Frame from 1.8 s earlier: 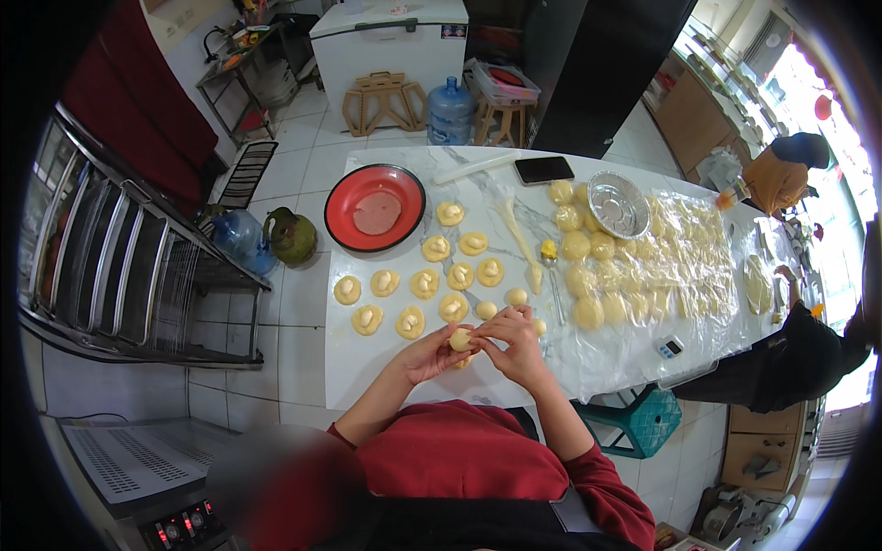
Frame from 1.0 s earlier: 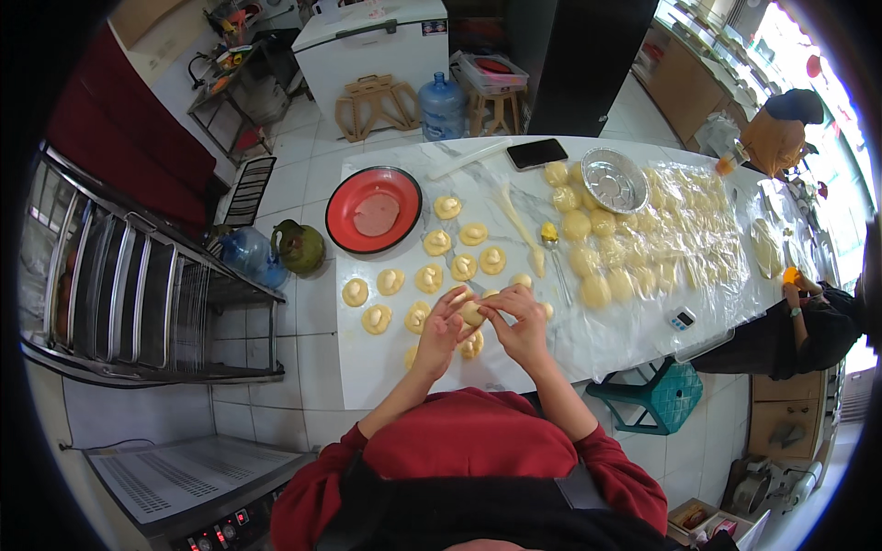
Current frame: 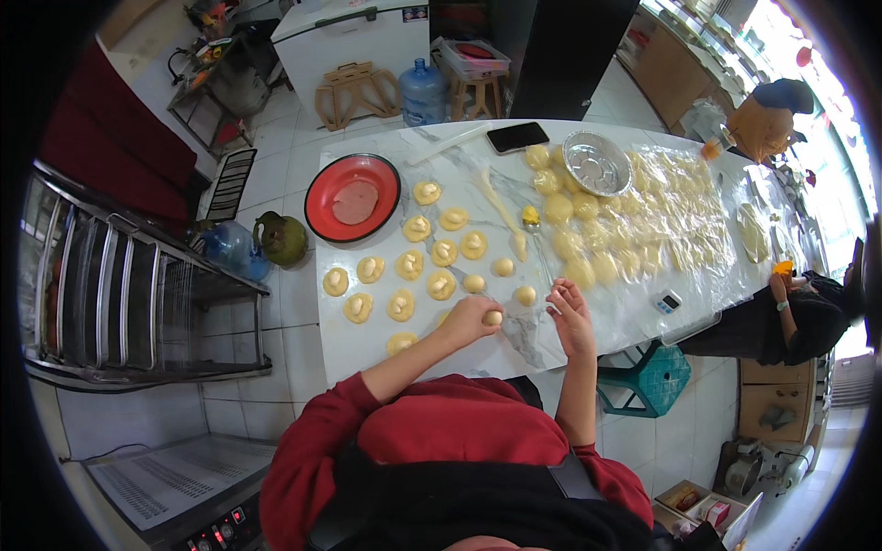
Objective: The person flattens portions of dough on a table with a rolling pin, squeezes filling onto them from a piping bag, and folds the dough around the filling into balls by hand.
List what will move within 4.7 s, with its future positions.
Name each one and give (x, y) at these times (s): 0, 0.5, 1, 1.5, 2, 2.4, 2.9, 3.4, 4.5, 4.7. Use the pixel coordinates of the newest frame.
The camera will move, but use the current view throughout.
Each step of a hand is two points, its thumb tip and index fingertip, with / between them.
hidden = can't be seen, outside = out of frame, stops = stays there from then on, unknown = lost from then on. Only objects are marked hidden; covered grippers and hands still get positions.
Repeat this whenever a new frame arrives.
filled dough piece: (454, 330) (453, 327) (453, 325) (452, 325) (441, 324) (450, 312) (444, 314) (453, 305) (446, 314) (448, 322)
left hand: (498, 330)/(504, 311) (487, 322)/(488, 296) (372, 313)/(373, 300) (400, 314)/(405, 300) (431, 333)/(434, 314) (441, 349)/(442, 310) (441, 323)/(442, 304) (453, 334)/(443, 296) (433, 313)/(438, 303) (440, 317)/(454, 312)
right hand: (554, 295)/(554, 283) (515, 319)/(522, 300) (458, 337)/(459, 313) (452, 337)/(454, 317) (460, 332)/(451, 319) (453, 322)/(454, 302) (456, 324)/(454, 307) (462, 317)/(462, 300) (459, 319)/(460, 305) (461, 324)/(461, 313)

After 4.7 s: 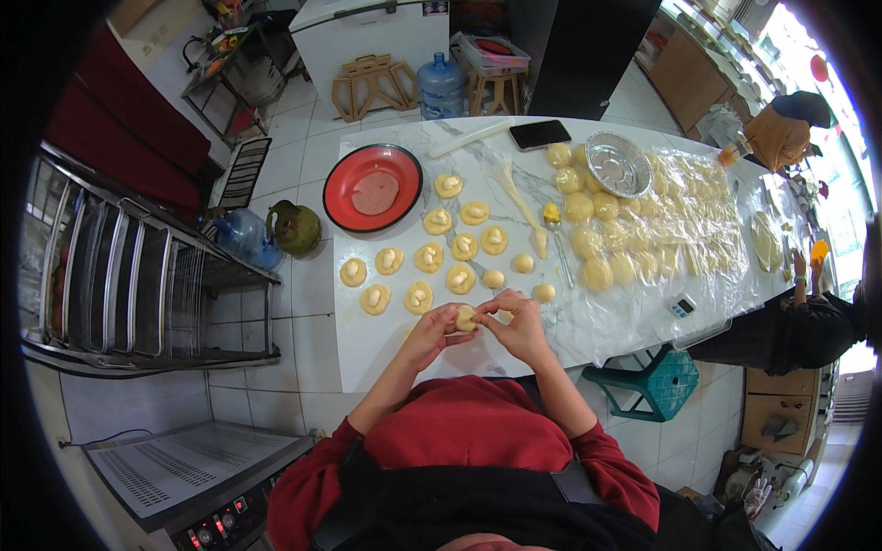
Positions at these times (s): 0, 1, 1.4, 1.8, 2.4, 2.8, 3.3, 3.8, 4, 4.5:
left hand: (457, 312)/(471, 308) (457, 310)/(463, 298) (456, 307)/(470, 302) (452, 308)/(472, 310) (453, 308)/(470, 310) (453, 305)/(475, 318) (461, 318)/(465, 302) (469, 328)/(462, 301) (455, 321)/(462, 304) (479, 336)/(481, 317)
right hand: (479, 320)/(479, 309) (478, 320)/(481, 307) (476, 321)/(476, 310) (480, 319)/(481, 310) (482, 315)/(483, 307) (484, 323)/(482, 316) (481, 313)/(484, 303) (480, 319)/(482, 309) (479, 320)/(482, 299) (495, 261)/(510, 230)

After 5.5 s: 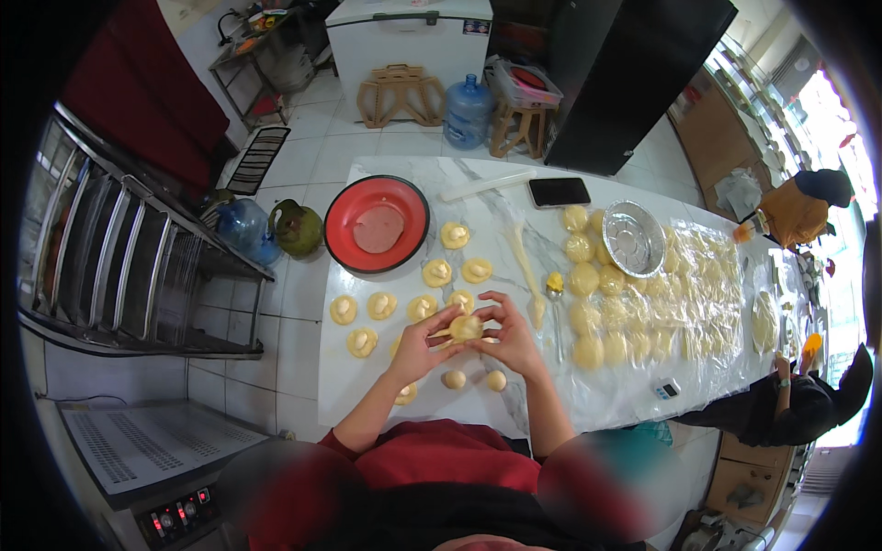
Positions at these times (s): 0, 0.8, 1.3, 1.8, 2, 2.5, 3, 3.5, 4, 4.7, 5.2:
filled dough piece: (466, 328) (456, 344) (449, 352) (452, 351) (456, 354) (454, 355) (459, 330) (464, 367) (460, 386) (456, 386) (458, 376)
left hand: (455, 339)/(456, 315) (443, 356)/(437, 312) (435, 353)/(437, 337) (441, 362)/(440, 337) (445, 383)/(445, 339) (431, 362)/(435, 352) (437, 343)/(441, 329) (441, 355)/(442, 335) (438, 353)/(445, 343) (442, 365)/(444, 344) (437, 356)/(449, 342)
right hand: (472, 338)/(481, 299) (462, 347)/(466, 323) (463, 356)/(466, 341) (466, 358)/(471, 339) (457, 362)/(458, 343) (455, 361)/(459, 351) (456, 353)/(454, 345) (465, 362)/(468, 351) (465, 383)/(467, 371) (463, 379)/(466, 369) (462, 376)/(464, 368)

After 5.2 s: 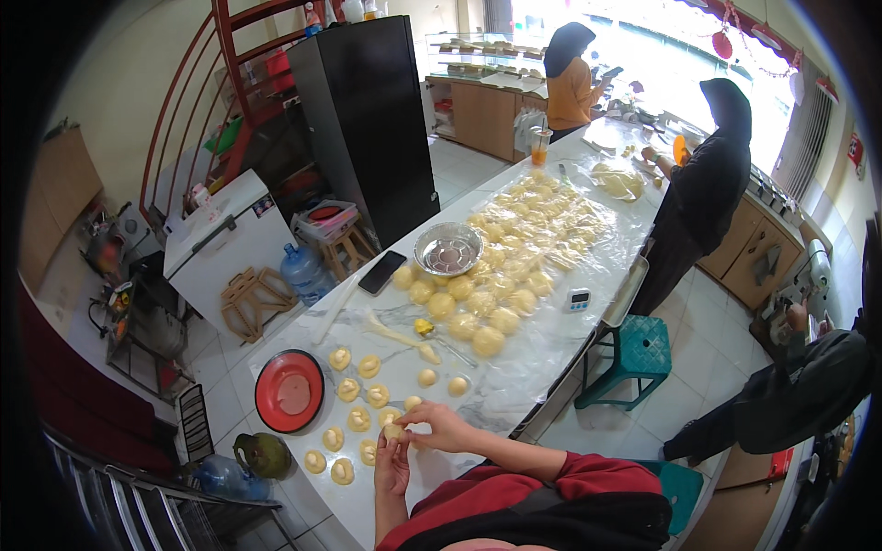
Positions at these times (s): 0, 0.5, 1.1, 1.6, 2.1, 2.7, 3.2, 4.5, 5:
filled dough piece: (394, 431) (404, 445) (407, 446) (405, 444) (404, 436) (399, 434) (407, 367) hidden (403, 368)
filled dough piece: (368, 366) (368, 366) (368, 366) (368, 366) (368, 366) (368, 366) (368, 366) (358, 384) (376, 417)
left hand: (388, 437)/(391, 424) (392, 443)/(400, 430) (396, 438)/(401, 426) (390, 438)/(405, 430) (388, 433)/(408, 430) (390, 436)/(399, 423) (419, 373)/(410, 356) (345, 430)/(314, 406) (377, 431)/(360, 411)
right hand: (407, 433)/(404, 427) (412, 443)/(408, 436) (413, 442)/(410, 436) (408, 432)/(407, 426) (410, 436)/(407, 431) (411, 433)/(409, 425) (472, 377)/(469, 365) (366, 395)/(359, 382) (388, 415)/(376, 390)

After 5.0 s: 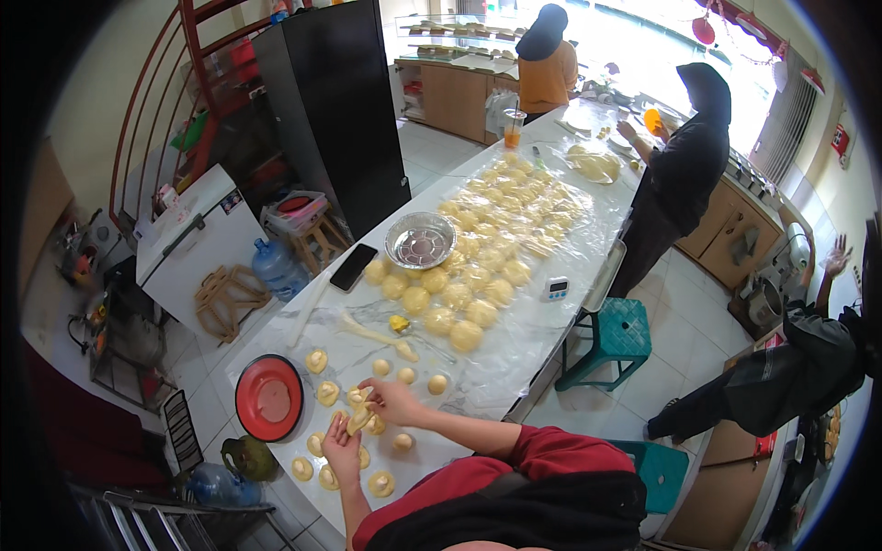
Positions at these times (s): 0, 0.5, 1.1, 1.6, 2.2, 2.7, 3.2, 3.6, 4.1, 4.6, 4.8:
filled dough piece: (358, 419) (357, 424) (369, 420) (366, 435) (366, 436) (362, 416) (363, 420) (358, 413) (369, 411) (382, 415) (376, 412)
left hand: (361, 432)/(342, 413) (363, 434)/(348, 415) (374, 432)/(359, 415) (364, 432)/(351, 423) (345, 420)/(342, 414) (361, 422)/(353, 409) (362, 424)/(351, 410) (356, 420)/(349, 408) (353, 409)/(359, 395) (368, 407)/(384, 397) (366, 410)/(377, 398)
right hand: (370, 415)/(356, 391) (370, 425)/(347, 408) (374, 419)/(367, 413) (382, 432)/(375, 428) (376, 429)/(370, 424) (373, 411)/(366, 402) (371, 413)/(364, 408) (368, 413)/(365, 406) (370, 411)/(369, 403) (386, 409)/(381, 405) (380, 409)/(374, 401)

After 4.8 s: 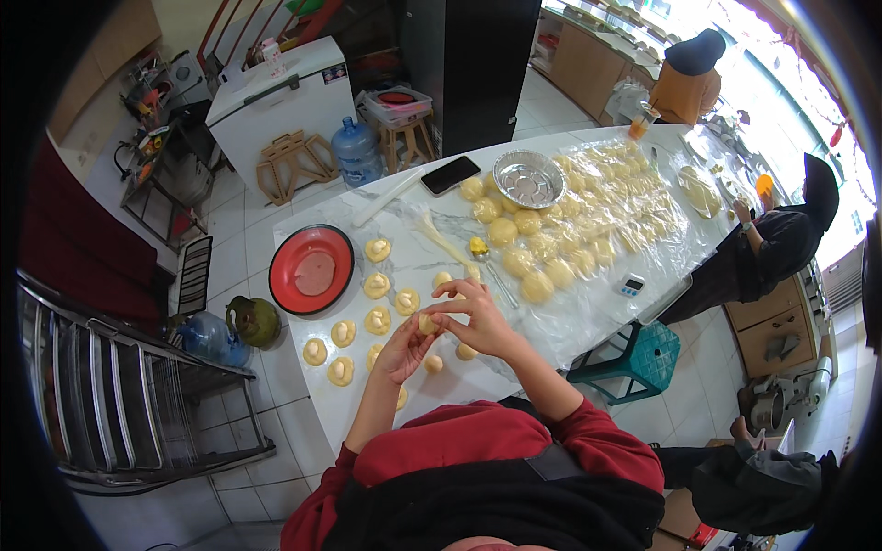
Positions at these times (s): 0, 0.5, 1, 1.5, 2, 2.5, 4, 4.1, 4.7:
filled dough piece: (429, 324) (429, 321) (421, 260) (423, 267) stops
filled dough piece: (407, 302) (407, 302) (407, 302) (407, 302) (411, 300) (410, 298) (423, 331) stops
left hand: (417, 318)/(431, 310) (425, 326)/(425, 308) (429, 266)/(428, 254) (379, 284)/(368, 262) (282, 382)/(277, 374) (307, 349)/(310, 342) (420, 346)/(410, 319) (417, 344)/(412, 325) (428, 356)/(415, 315)
right hand: (437, 322)/(435, 312) (439, 322)/(443, 312) (489, 312)/(485, 307) (459, 317)/(457, 306) (421, 313)/(410, 289) (412, 304)/(409, 287) (434, 335)/(433, 306) (434, 335)/(433, 309) (432, 344)/(422, 328)

